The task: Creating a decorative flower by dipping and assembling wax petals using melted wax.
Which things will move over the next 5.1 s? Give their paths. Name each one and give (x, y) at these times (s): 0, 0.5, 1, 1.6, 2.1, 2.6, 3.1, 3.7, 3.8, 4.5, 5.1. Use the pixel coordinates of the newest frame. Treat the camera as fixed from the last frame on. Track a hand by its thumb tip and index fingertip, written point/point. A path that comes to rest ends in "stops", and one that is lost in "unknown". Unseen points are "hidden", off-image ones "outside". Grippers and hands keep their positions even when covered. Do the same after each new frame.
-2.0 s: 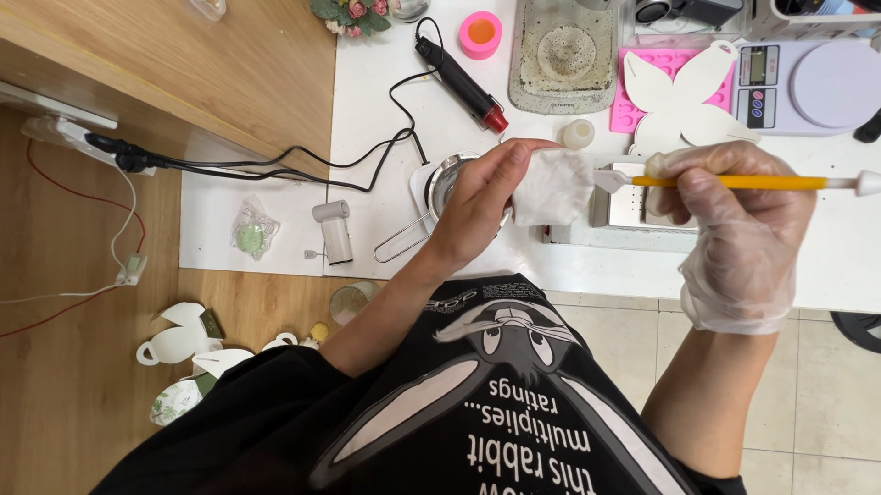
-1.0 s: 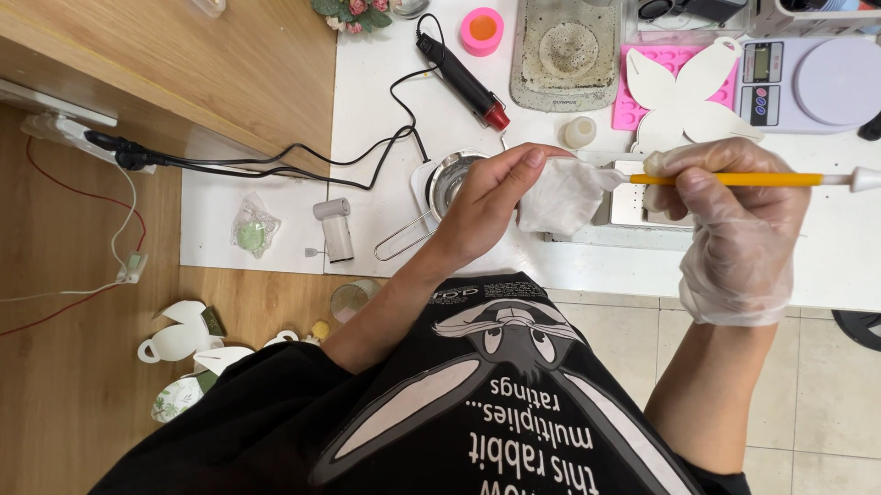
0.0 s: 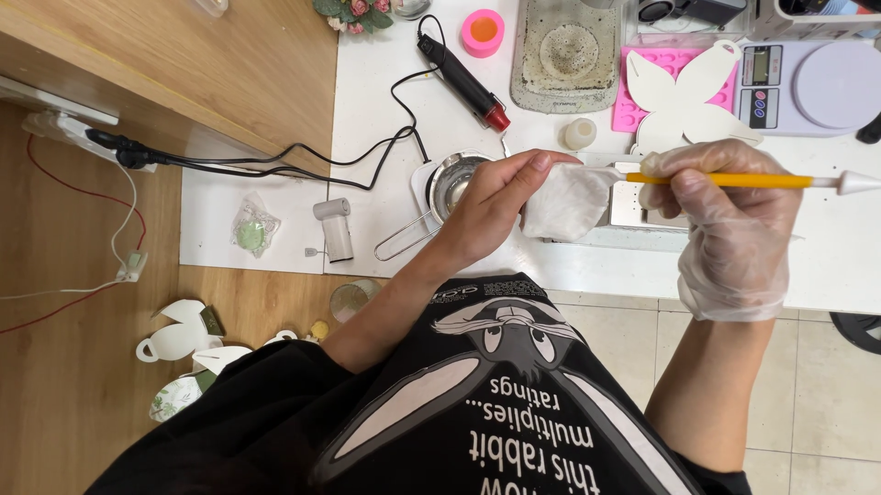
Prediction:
white wax petal: (566, 202) (567, 211) (562, 220) (550, 206) (542, 197) (543, 181) (546, 174) (552, 166) (552, 166) (555, 173) (551, 166)
yellow sculpting tool with white tips: (727, 180) (732, 178) (718, 174) (689, 146) (674, 136) (709, 132) (715, 140) (716, 152) (720, 151) (730, 150) (731, 151)
left hand: (545, 159)/(581, 166) (551, 165)/(584, 177) (555, 167)/(585, 189) (546, 155)/(571, 177) (536, 146)/(565, 167) (523, 136)/(559, 150) (522, 133)/(557, 143) (523, 131)/(556, 131) (522, 130)/(558, 132) (529, 134)/(559, 141) (521, 127)/(553, 135)
right hand: (679, 170)/(673, 181) (681, 174)/(674, 183) (675, 172)/(667, 182) (653, 159)/(642, 169) (648, 147)/(639, 151) (685, 138)/(672, 156) (688, 141)/(677, 156) (678, 153)/(671, 165) (685, 147)/(676, 162) (692, 155)/(683, 170) (698, 161)/(691, 173)

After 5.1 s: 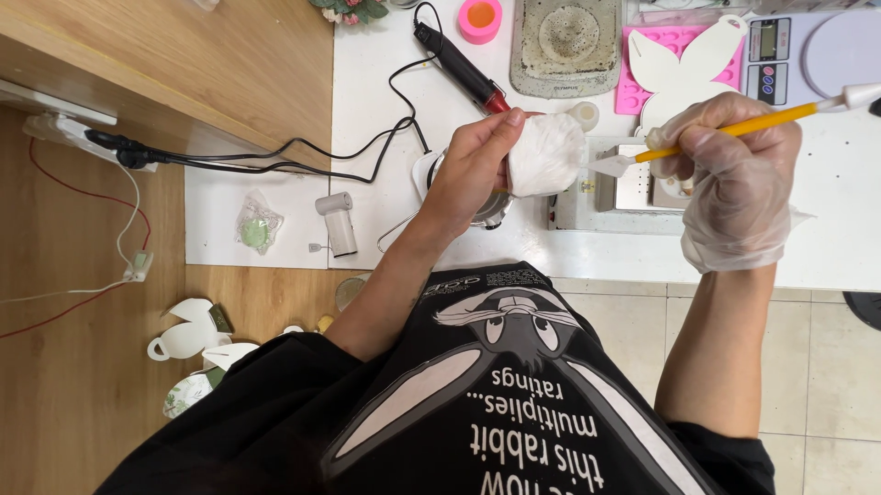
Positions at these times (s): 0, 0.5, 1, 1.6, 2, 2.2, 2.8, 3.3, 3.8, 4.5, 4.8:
white wax petal: (545, 154) (540, 139) (528, 134) (533, 146) (534, 148) (531, 146) (533, 142) (541, 132) (547, 136) (541, 126) (535, 121)
yellow sculpting tool with white tips: (730, 131) (745, 124) (716, 136) (712, 135) (712, 143) (708, 145) (695, 140) (683, 157) (674, 146) (661, 168) (644, 178)
left hand: (514, 115)/(547, 121) (500, 104)/(537, 106) (530, 140)/(535, 102) (537, 151)/(546, 113) (537, 151)/(546, 116) (536, 150)/(543, 114) (539, 144)/(538, 105) (527, 130)/(530, 97) (528, 131)/(537, 101) (498, 113)/(526, 100) (493, 115)/(519, 97)
right hand: (696, 142)/(688, 154) (713, 106)/(688, 105) (641, 135)/(644, 143) (634, 148)/(642, 155) (633, 151)/(642, 159) (631, 151)/(640, 161) (621, 149)/(627, 153) (622, 145)/(629, 148) (629, 136)/(626, 137) (609, 155)/(613, 155) (600, 163)/(603, 163)

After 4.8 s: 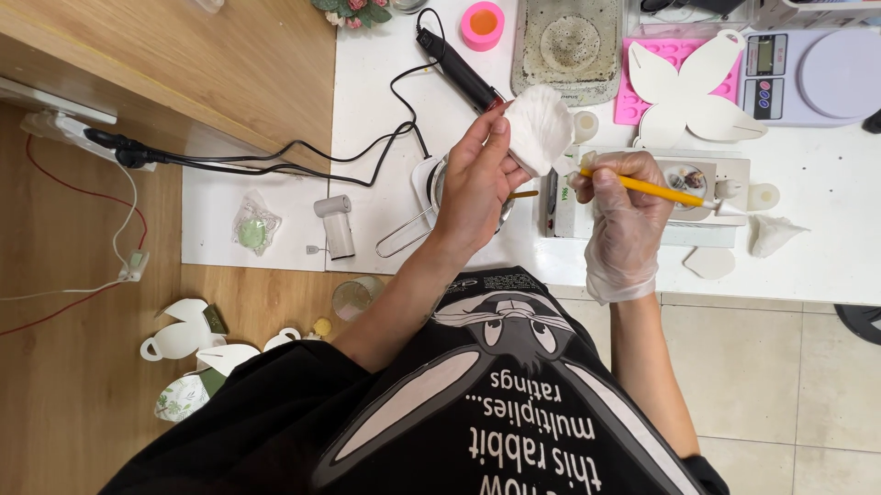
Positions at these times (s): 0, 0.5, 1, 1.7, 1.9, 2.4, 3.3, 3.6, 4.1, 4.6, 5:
white wax petal: (538, 128) (542, 125) (550, 129) (556, 135) (556, 136) (554, 139) (536, 127) (536, 125) (530, 123) stops
yellow sculpting tool with white tips: (644, 187) (647, 189) (622, 187) (635, 179) (628, 176) (626, 177) (627, 216) (614, 214) (592, 214) (580, 211) (582, 206)
left hand: (497, 121)/(523, 105) (500, 122)/(524, 100) (506, 125)/(533, 108) (506, 128)/(535, 108) (510, 126)/(541, 110) (509, 127)/(541, 113) (490, 117)/(521, 103) (496, 122)/(529, 101) (496, 127)/(518, 94) stops
right hand: (601, 171)/(604, 171) (609, 170)/(610, 172) (593, 170)/(592, 165) (603, 160)/(605, 159) (591, 160)/(594, 152) (634, 161)/(632, 167) (629, 199)/(633, 210) (618, 201)/(621, 207) (594, 198)/(598, 207) (584, 196)/(586, 207) (586, 196)/(582, 202)

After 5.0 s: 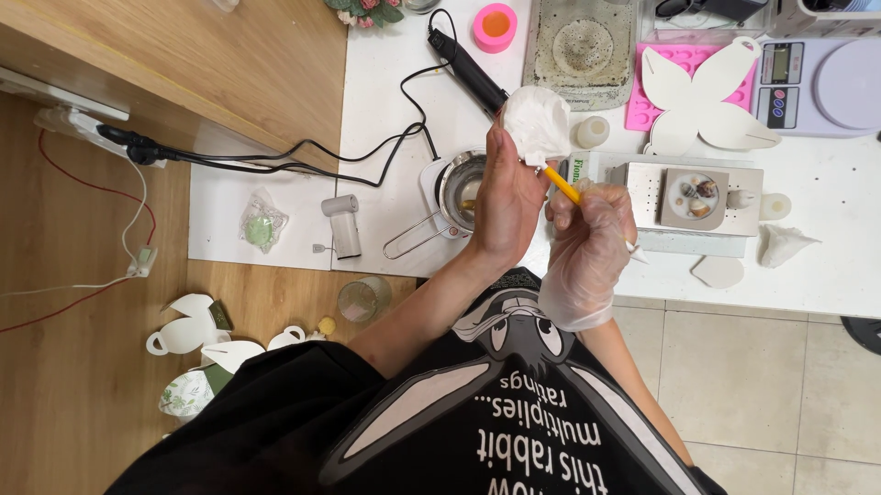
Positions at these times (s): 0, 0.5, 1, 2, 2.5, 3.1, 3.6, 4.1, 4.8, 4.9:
white wax petal: (535, 124) (530, 122) (498, 130) (428, 158) (416, 176) (437, 180) (467, 185) (463, 180) stops
yellow sculpting tool with white tips: (589, 208) (591, 209) (626, 178) (543, 127) (531, 187) (608, 179) (598, 191) (605, 192) (615, 194) (629, 188)
long gold spoon: (468, 205) (468, 205) (468, 205) (468, 205) (479, 189) (523, 171) (491, 173) (488, 166) (487, 161) (500, 138)
left hand: (496, 130)/(529, 93) (477, 123)/(530, 102) (444, 122)/(494, 102) (429, 175)/(415, 141) (392, 169)/(408, 160) (426, 207)/(426, 161) (443, 200)/(460, 158) (441, 200)/(457, 150) stops
right hand: (594, 198)/(589, 204) (602, 198)/(592, 205) (599, 142)/(590, 148) (495, 130)/(500, 131) (504, 189)/(526, 192) (582, 177)/(577, 186) (559, 176)/(557, 193) (565, 174)/(561, 192) (573, 170)/(573, 190) (592, 154)/(585, 177)

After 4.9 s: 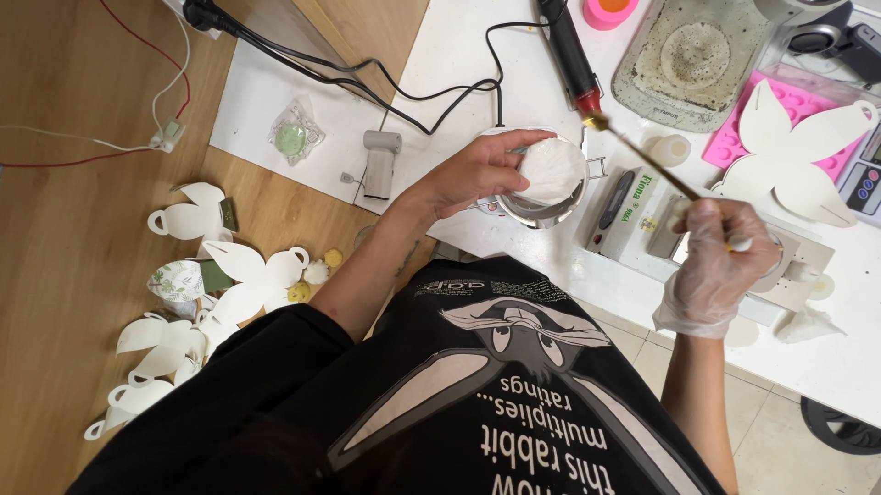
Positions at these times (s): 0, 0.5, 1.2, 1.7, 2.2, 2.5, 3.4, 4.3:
white wax petal: (552, 170) (550, 166) (573, 168) (624, 182) (641, 187) hidden hidden hidden
yellow sculpting tool with white tips: (731, 247) (618, 215) (756, 339) outside (732, 223) (740, 218) (722, 221) (665, 213)
long gold spoon: (654, 164) (586, 195) (529, 180) stops
white silicone petal mold half: (742, 331) (742, 331) (723, 334) outside (664, 188) (664, 189) (649, 189) (638, 171)
left hand: (524, 185)/(556, 137) (523, 183)/(549, 135) (551, 177)/(568, 133) (588, 206)/(619, 146) (630, 218)/(650, 149) (640, 192)/(653, 148) (637, 180)/(637, 174) (629, 168)/(630, 158)
right hand: (706, 199)/(685, 219) (605, 199)/(613, 204) (713, 322)/(747, 355) outside (678, 185)/(695, 187) (676, 183)/(715, 180) (658, 186)/(704, 173) (606, 207)/(699, 141)

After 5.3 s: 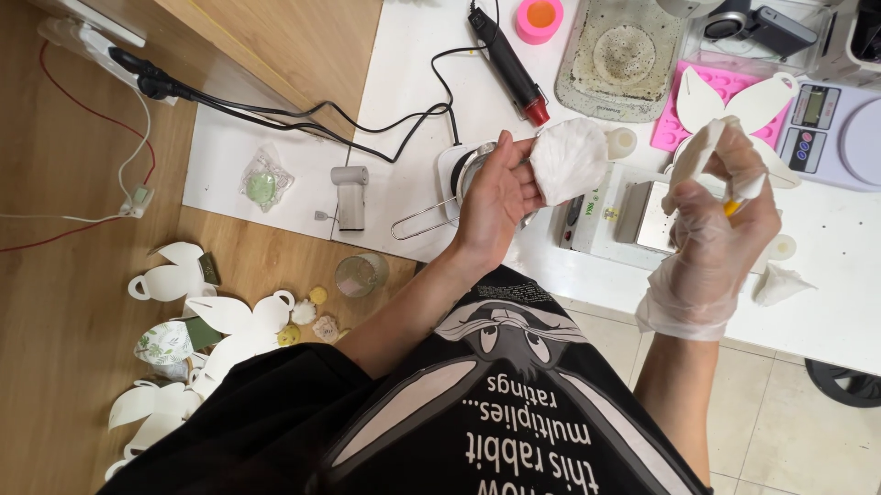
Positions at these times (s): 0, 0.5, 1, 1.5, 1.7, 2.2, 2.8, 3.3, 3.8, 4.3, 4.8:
white wax petal: (570, 159) (584, 161) hidden hidden hidden (609, 193) (639, 195) (631, 182) (627, 192) stops
yellow sculpting tool with white tips: (731, 206) (720, 228) (624, 213) (625, 222) (618, 225) (767, 261) (722, 323) outside (845, 211) (854, 217) (841, 214)
white silicone petal mold half: (692, 162) (692, 172) (595, 167) (588, 177) (589, 184) (742, 197) (703, 314) (730, 324) hidden hidden hidden
left hand: (500, 135)/(554, 137) (527, 144)/(564, 134) (581, 180)/(584, 152) (572, 180)/(575, 171) (581, 188)/(580, 174) (569, 166)/(594, 173) (619, 191)/(631, 171) (616, 185)/(625, 152) (613, 193)/(625, 164) (612, 195)/(625, 167) (593, 157)/(622, 169)
right hand: (680, 181)/(712, 136) (655, 205)/(733, 141) (572, 195)/(652, 138) (555, 221)/(657, 137) (564, 218)/(647, 139) (715, 219)/(790, 171) (699, 302)/(734, 327) outside (829, 187)/(808, 196) (835, 193)/(808, 209) (816, 190)/(794, 208)

